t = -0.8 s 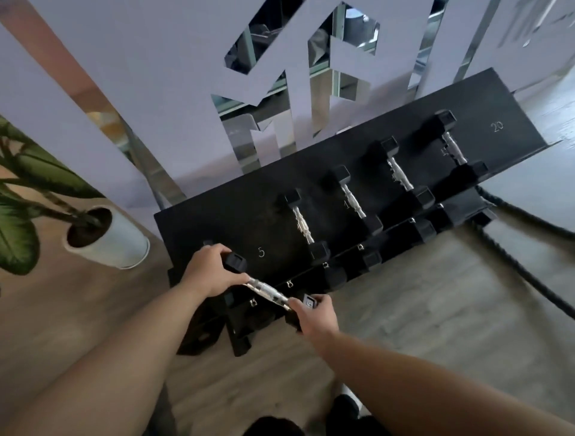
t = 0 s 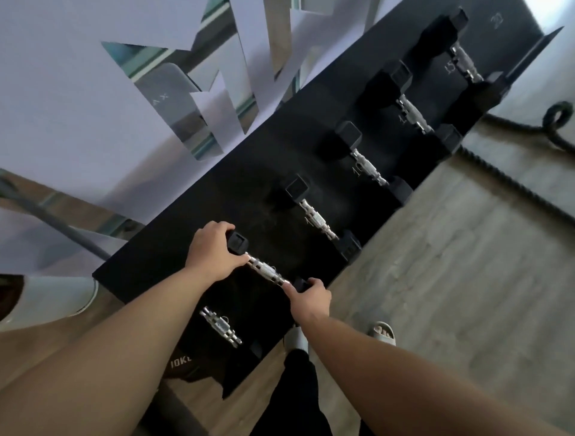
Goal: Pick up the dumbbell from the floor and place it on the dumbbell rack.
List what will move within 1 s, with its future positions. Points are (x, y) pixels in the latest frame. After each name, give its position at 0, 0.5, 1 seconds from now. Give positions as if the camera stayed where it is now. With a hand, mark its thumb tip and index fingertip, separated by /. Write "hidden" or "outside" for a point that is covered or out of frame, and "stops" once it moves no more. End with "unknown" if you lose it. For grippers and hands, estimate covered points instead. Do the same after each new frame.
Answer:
left hand: (249, 256)/(233, 226) (252, 264)/(244, 232) (256, 258)/(252, 226)
right hand: (287, 280)/(312, 278) (291, 293)/(307, 283) (291, 293)/(309, 284)

